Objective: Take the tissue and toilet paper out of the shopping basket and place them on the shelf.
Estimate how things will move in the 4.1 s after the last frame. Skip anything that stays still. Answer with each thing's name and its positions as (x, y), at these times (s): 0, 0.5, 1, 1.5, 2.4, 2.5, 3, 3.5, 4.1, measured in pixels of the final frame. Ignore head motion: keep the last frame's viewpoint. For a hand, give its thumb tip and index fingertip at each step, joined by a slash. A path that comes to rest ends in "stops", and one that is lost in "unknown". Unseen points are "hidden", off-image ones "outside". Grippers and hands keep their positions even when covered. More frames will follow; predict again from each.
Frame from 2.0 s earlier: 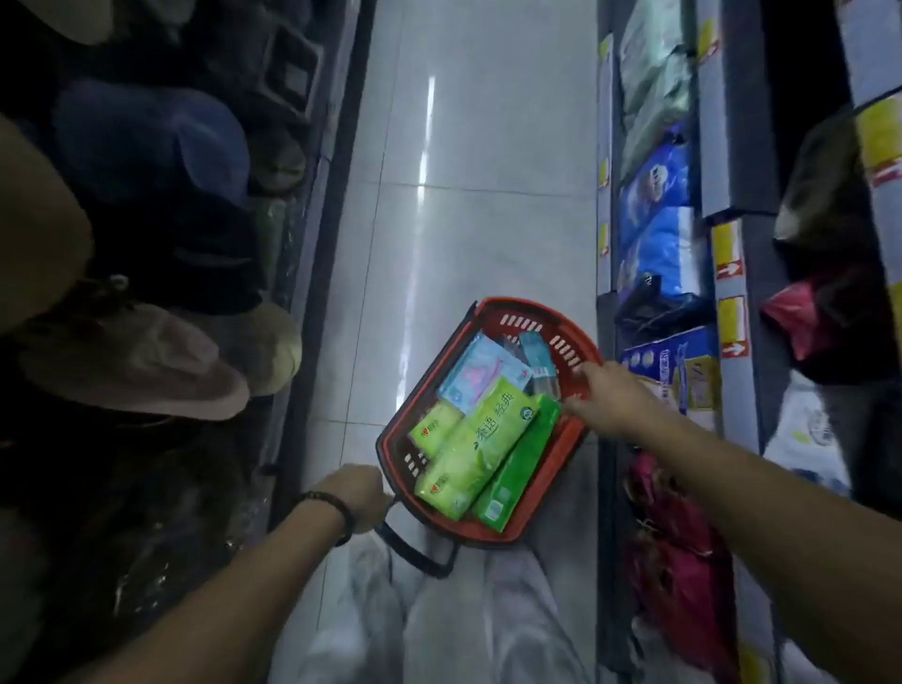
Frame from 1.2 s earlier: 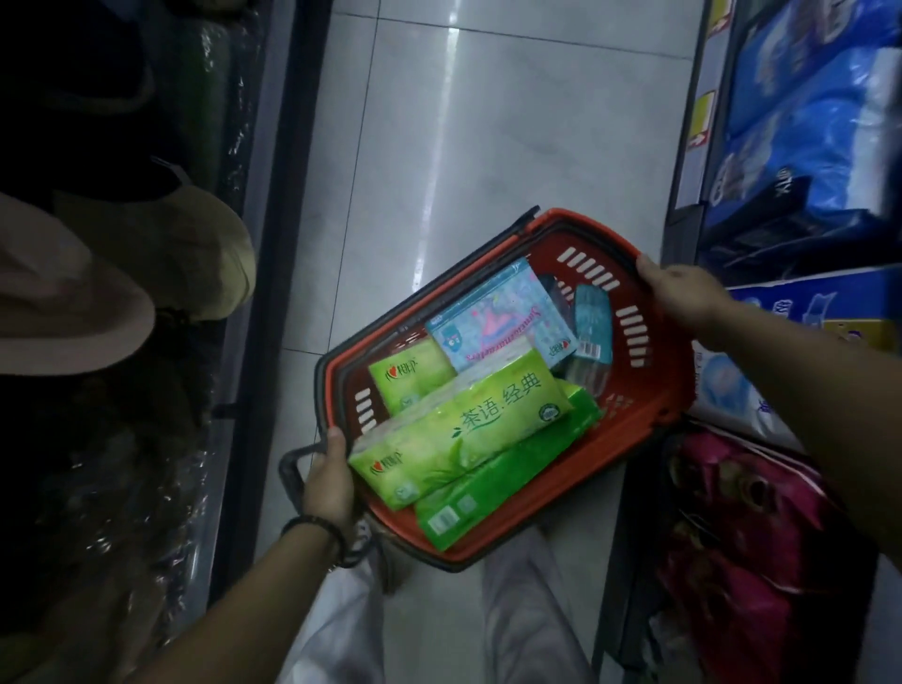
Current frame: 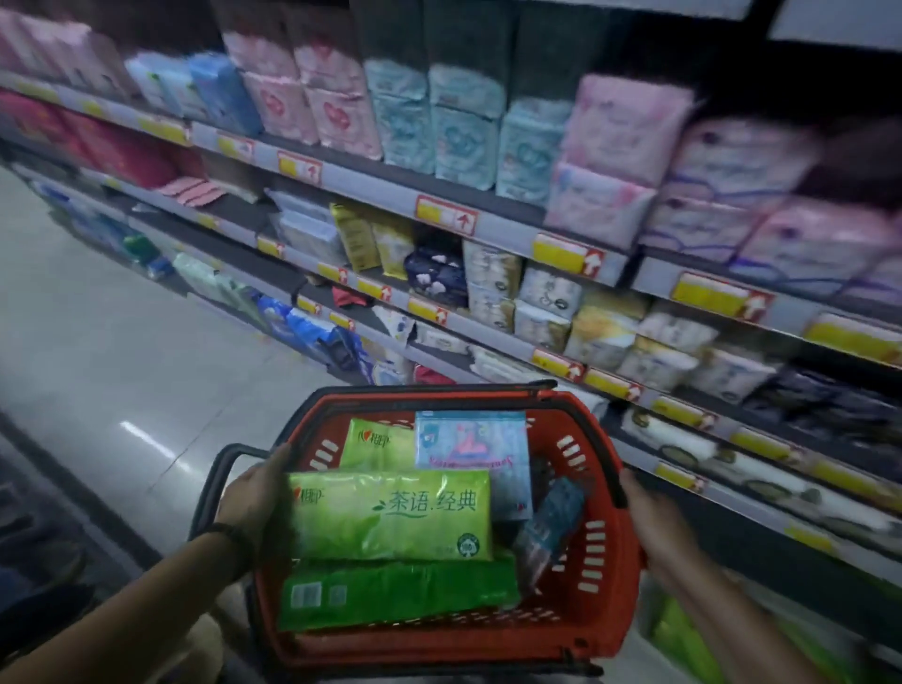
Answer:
red shopping basket: (448, 529) outside outside outside outside outside outside stops
long green tissue pack: (388, 516) (388, 516) (388, 516) (388, 516) (388, 516) (388, 516) outside outside hidden
left hand: (288, 437)/(296, 472) (640, 490)/(634, 516) outside outside outside outside outside outside unknown
right hand: (622, 466)/(596, 512) outside outside outside outside outside outside outside unknown

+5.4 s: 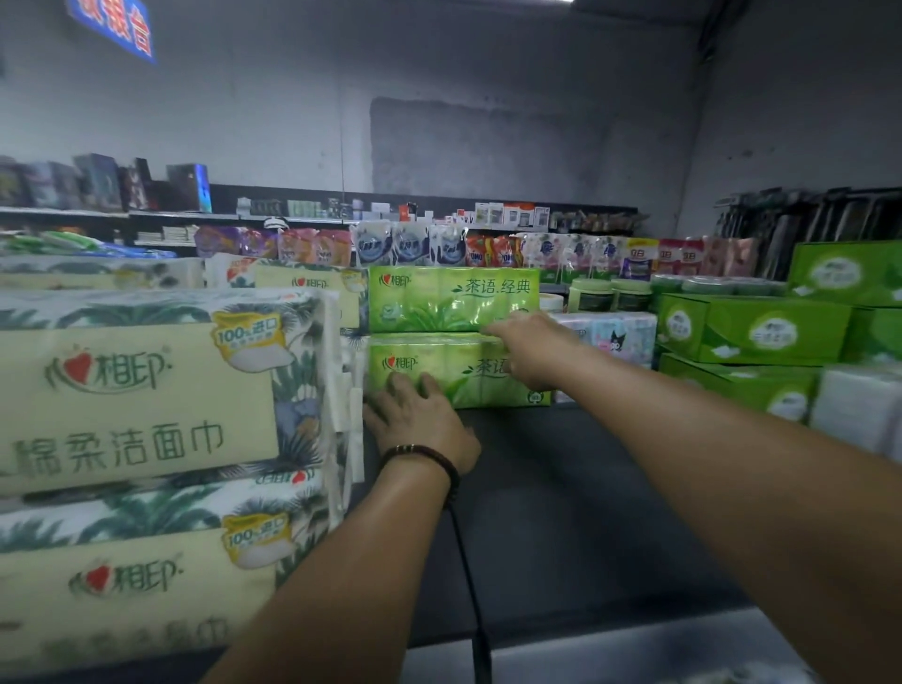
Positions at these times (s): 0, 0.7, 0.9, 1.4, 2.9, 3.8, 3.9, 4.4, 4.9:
blue and pink cartoon tissue pack: outside outside outside outside outside (689, 387) (662, 375) (625, 366) (637, 366)
left hand: (469, 432)/(423, 380) outside outside outside outside (656, 378)/(613, 308) (627, 385)/(572, 324) (605, 429)/(593, 376) (608, 425)/(582, 396)
right hand: (519, 358)/(478, 325) outside outside outside outside (715, 349)/(668, 304) (690, 339)/(647, 301) (672, 336)/(609, 312) (705, 354)/(676, 311)

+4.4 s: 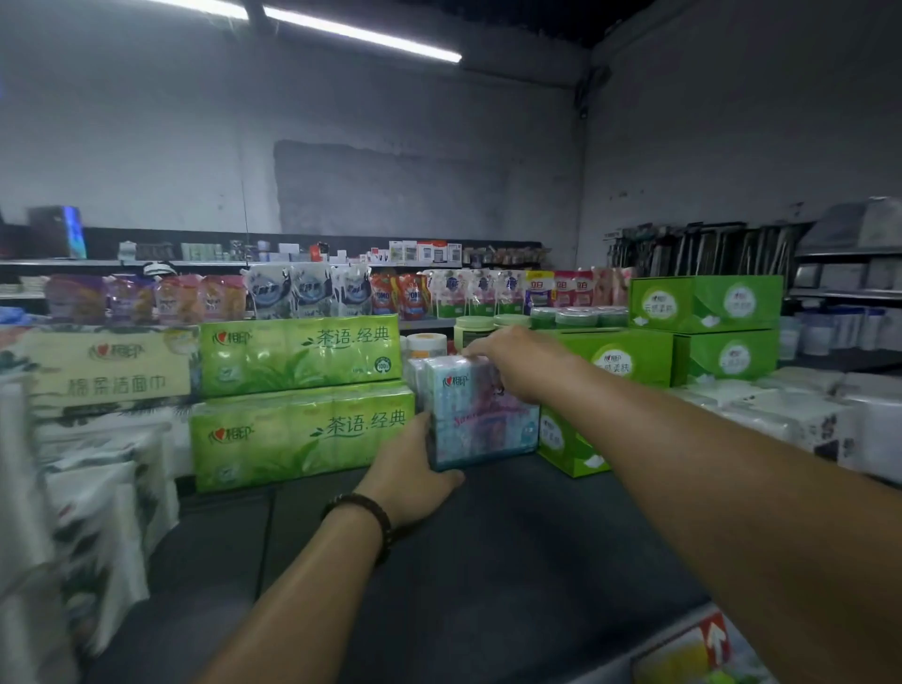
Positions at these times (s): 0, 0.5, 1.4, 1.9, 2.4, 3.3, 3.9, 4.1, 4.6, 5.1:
long green tissue pack: hidden hidden hidden hidden outside outside (460, 543) (360, 454) (312, 445) (295, 455)
left hand: (458, 481)/(447, 424) (460, 476)/(435, 447) outside unknown
right hand: (519, 376)/(462, 356) (538, 395)/(512, 353) outside outside outside outside (519, 510)/(476, 429) (398, 439)/(392, 395) (358, 424)/(325, 396) (381, 468)/(367, 433)

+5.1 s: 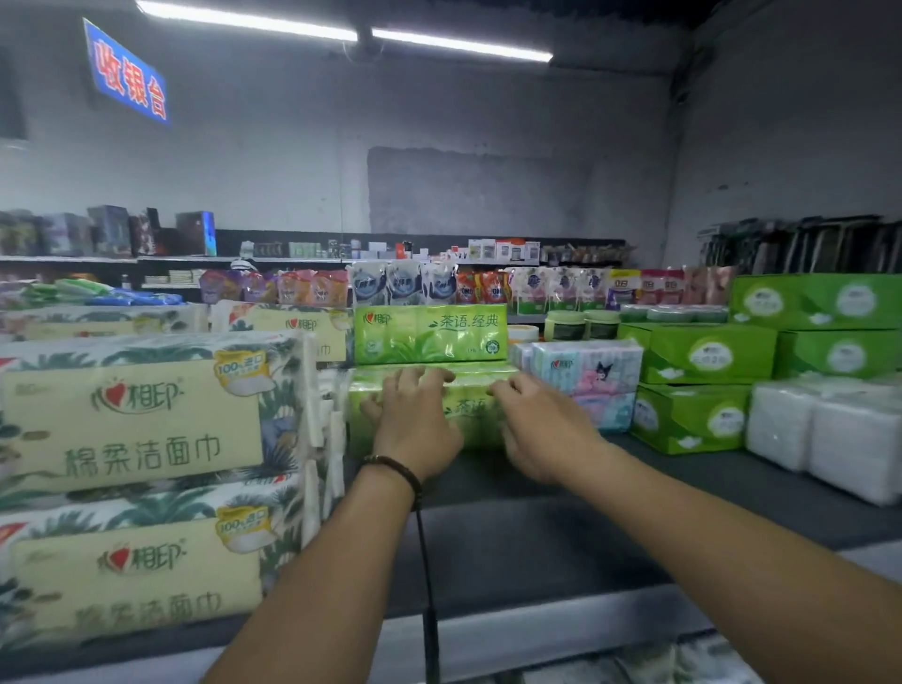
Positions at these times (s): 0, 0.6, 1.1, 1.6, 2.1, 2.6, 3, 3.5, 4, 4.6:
long green tissue pack: (437, 409) (431, 385) stops
long green tissue pack: outside outside outside outside outside outside outside (599, 514) (449, 424) (454, 426)
left hand: (451, 424)/(455, 379) outside outside outside outside outside outside (548, 498)/(568, 418) (429, 423)/(430, 383) (444, 440)/(442, 388)
right hand: (507, 423)/(494, 395) outside unknown

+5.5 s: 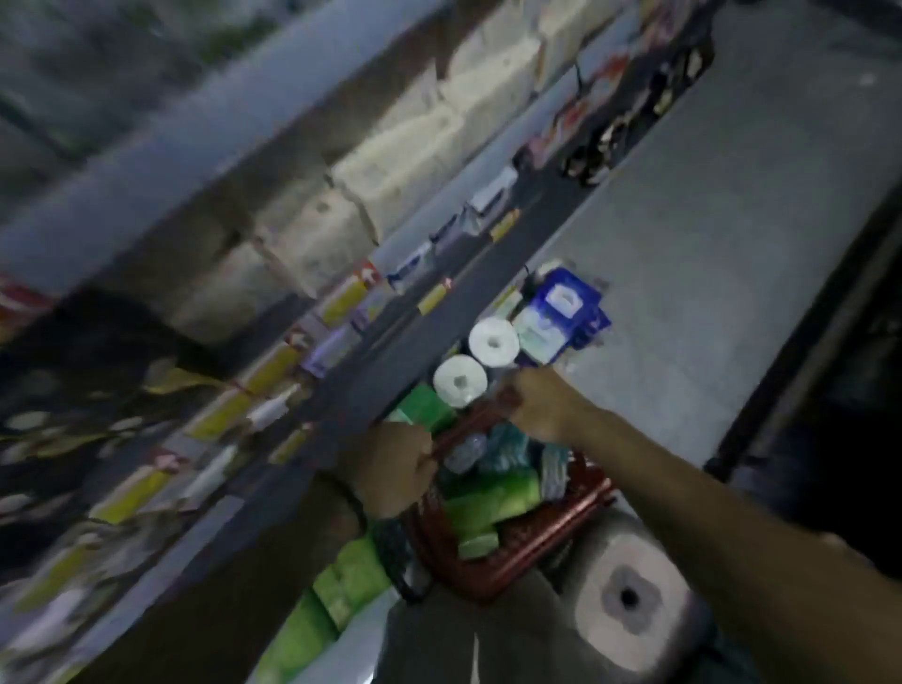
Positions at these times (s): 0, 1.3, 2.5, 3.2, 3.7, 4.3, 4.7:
long green tissue pack: (492, 501) (477, 425) hidden hidden hidden hidden hidden
left hand: (437, 462)/(416, 466) (447, 450)/(430, 395) unknown
right hand: (489, 396)/(499, 408) (496, 436)/(488, 403) unknown

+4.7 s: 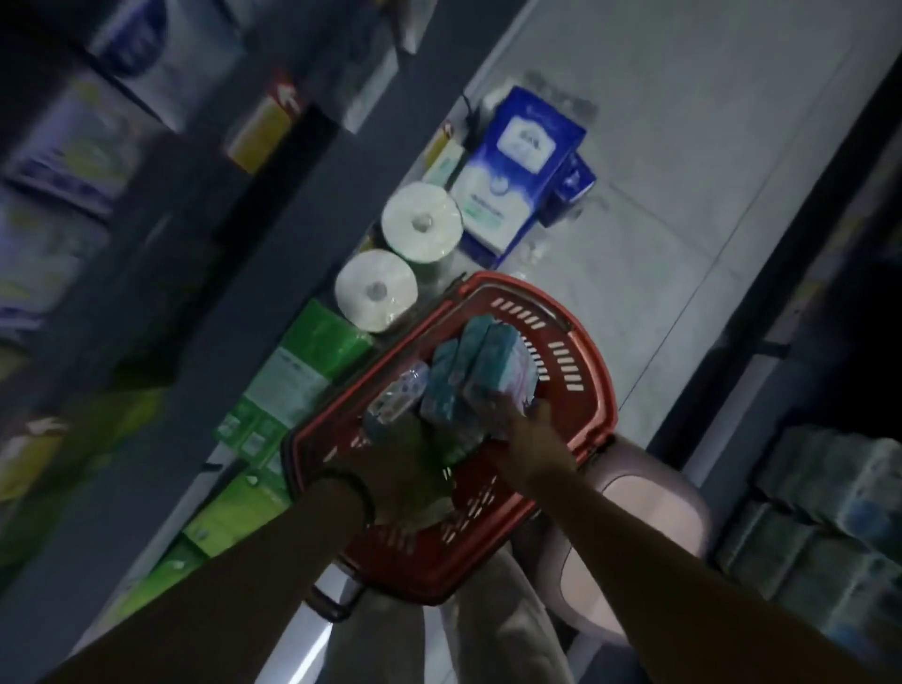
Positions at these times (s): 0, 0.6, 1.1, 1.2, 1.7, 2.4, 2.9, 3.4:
blue and pink cartoon tissue pack: (503, 369) (533, 381) (481, 418) hidden hidden hidden hidden hidden
right hand: (487, 444)/(490, 388) (509, 409)/(523, 384) (573, 600)/(681, 330) unknown

